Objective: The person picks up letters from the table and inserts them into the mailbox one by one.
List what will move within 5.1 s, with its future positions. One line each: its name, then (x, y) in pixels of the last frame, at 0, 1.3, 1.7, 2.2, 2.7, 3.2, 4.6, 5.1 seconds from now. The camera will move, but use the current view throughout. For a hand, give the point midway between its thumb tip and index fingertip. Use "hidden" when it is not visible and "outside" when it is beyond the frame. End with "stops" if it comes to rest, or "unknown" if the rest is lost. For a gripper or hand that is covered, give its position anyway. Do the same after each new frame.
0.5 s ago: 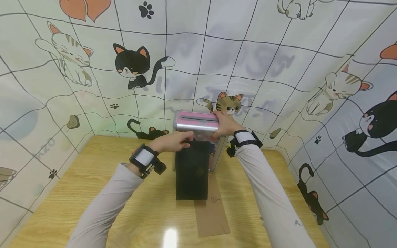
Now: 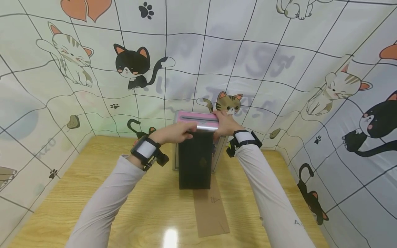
black envelope: (195, 161) (197, 103) (194, 91) (198, 85) (197, 93) (193, 97) hidden hidden
left hand: (196, 135) (190, 74) (182, 63) (183, 61) (184, 70) (179, 75) (204, 115) (199, 120)

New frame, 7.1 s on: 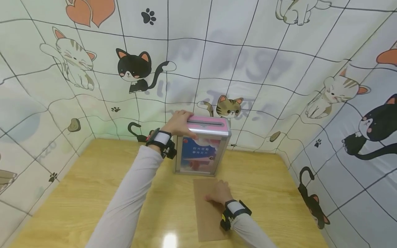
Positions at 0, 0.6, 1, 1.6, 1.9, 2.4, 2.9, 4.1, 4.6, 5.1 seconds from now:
brown paper envelope: (209, 208) (209, 209) (210, 210) (210, 212) (210, 214) (209, 216) (209, 217) (208, 200) (206, 190) (205, 182)
right hand: (213, 192) (215, 191) (215, 193) (224, 195) (224, 196) (224, 198) (222, 198) (223, 183) (223, 175) (222, 171)

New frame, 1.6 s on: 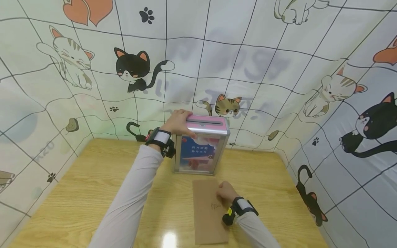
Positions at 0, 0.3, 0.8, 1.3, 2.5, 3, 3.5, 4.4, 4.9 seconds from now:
brown paper envelope: (209, 211) (209, 213) (208, 215) (208, 216) (207, 199) (205, 188) (204, 181) (206, 167) (209, 142)
right hand: (223, 194) (223, 195) (223, 196) (221, 197) (222, 182) (222, 174) (221, 170) (223, 153) (228, 128)

